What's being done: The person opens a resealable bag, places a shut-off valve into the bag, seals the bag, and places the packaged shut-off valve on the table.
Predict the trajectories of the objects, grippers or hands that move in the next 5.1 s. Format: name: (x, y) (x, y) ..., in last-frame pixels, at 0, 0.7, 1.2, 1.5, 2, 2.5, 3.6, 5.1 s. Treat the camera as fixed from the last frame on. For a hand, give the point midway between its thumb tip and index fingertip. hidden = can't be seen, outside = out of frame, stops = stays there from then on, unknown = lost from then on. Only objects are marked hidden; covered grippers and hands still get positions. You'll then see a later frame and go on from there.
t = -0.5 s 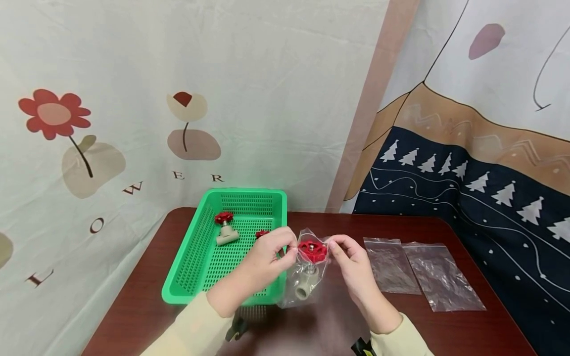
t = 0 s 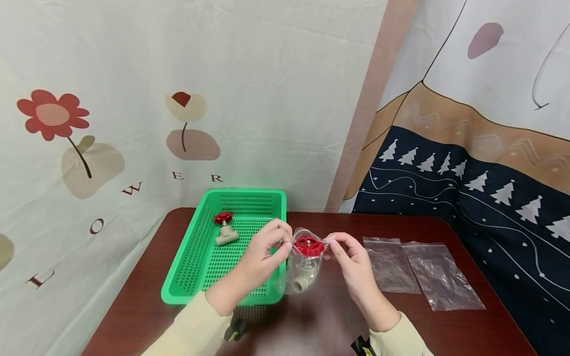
shut-off valve with red handwheel: (306, 264) (312, 262) (316, 266) (323, 264) (325, 263) (326, 263) (319, 270) (316, 268)
clear resealable bag: (305, 264) (311, 257) (314, 259) (319, 259) (322, 260) (323, 260) (320, 268) (317, 266)
left hand: (280, 250) (275, 241) (277, 247) (281, 243) (288, 253) (289, 253) (312, 254) (307, 254)
right hand: (321, 242) (330, 239) (332, 235) (332, 237) (335, 237) (331, 242) (317, 252) (321, 248)

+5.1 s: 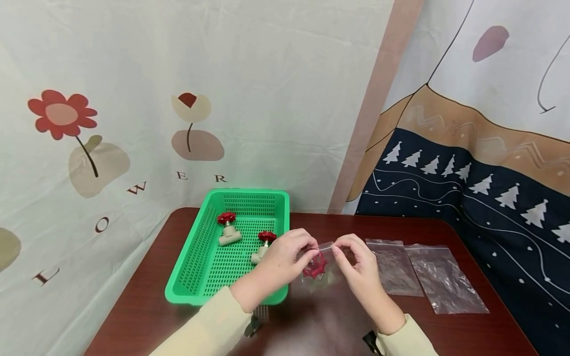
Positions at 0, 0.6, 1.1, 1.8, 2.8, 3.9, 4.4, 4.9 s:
shut-off valve with red handwheel: (319, 269) (323, 270) (328, 266) (333, 269) stops
clear resealable bag: (320, 267) (323, 267) (329, 262) (332, 264) stops
left hand: (311, 254) (312, 254) (305, 253) (300, 254) (293, 255) (287, 254) (277, 242) (206, 228)
right hand: (324, 249) (327, 247) (335, 243) (338, 243) stops

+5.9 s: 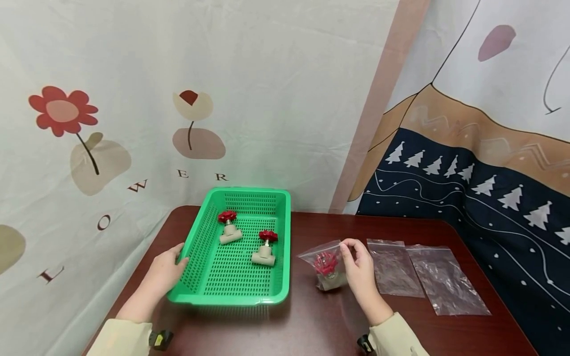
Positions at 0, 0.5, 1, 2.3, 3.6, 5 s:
clear resealable bag: (326, 265) (334, 260) (337, 261) (334, 262) (329, 259) (334, 255)
right hand: (334, 246) (345, 238) (348, 236) (318, 234) (316, 230) (338, 248)

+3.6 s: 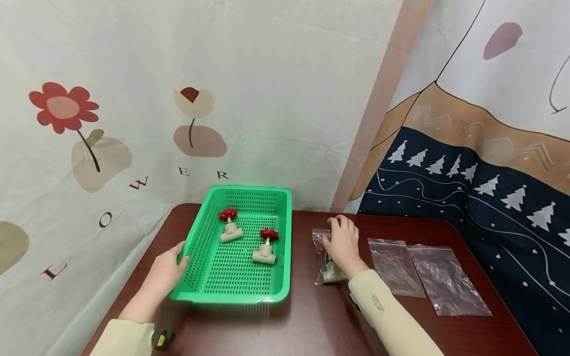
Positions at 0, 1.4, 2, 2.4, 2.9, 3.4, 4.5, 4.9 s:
clear resealable bag: (447, 280) (447, 280) (447, 280) (447, 280) (447, 280) (447, 280) (460, 282) (460, 283)
right hand: (317, 229) (339, 247) (340, 244) (341, 245) (366, 243) (405, 264) (404, 269) (400, 262)

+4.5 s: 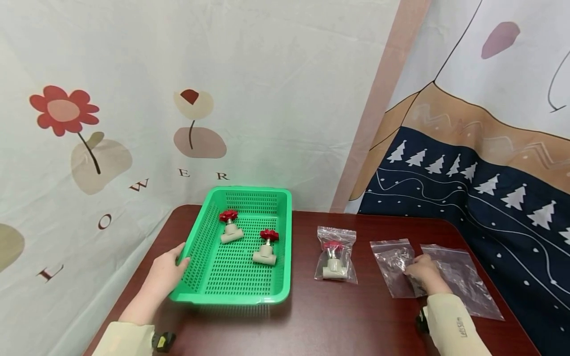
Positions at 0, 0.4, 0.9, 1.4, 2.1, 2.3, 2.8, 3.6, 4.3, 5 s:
clear resealable bag: (397, 268) (395, 267) (394, 259) (381, 239) (349, 246) (343, 249) (327, 259) (323, 273) (322, 278) (322, 278)
left hand: (176, 251) (176, 251) (176, 251) (177, 250) (178, 250) (183, 246) (245, 235) (291, 250) (294, 259) (295, 264)
right hand: (404, 269) (400, 262) (400, 245) (390, 228) (360, 234) (354, 237) (336, 247) (326, 256) (323, 259) (320, 252)

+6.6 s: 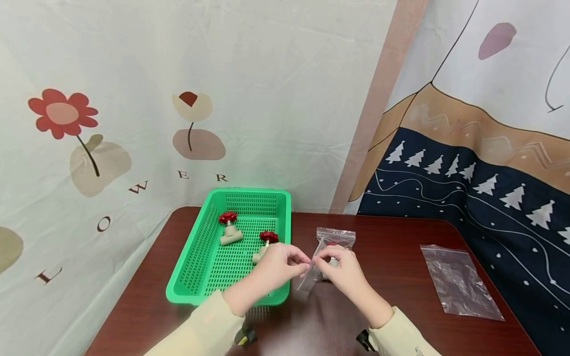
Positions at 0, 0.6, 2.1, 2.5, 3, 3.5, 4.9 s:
left hand: (302, 267) (300, 266) (297, 269) (293, 266) (297, 268) (289, 263) (280, 256)
right hand: (307, 261) (310, 262) (308, 269) (314, 270) (312, 270) (314, 275) (317, 280)

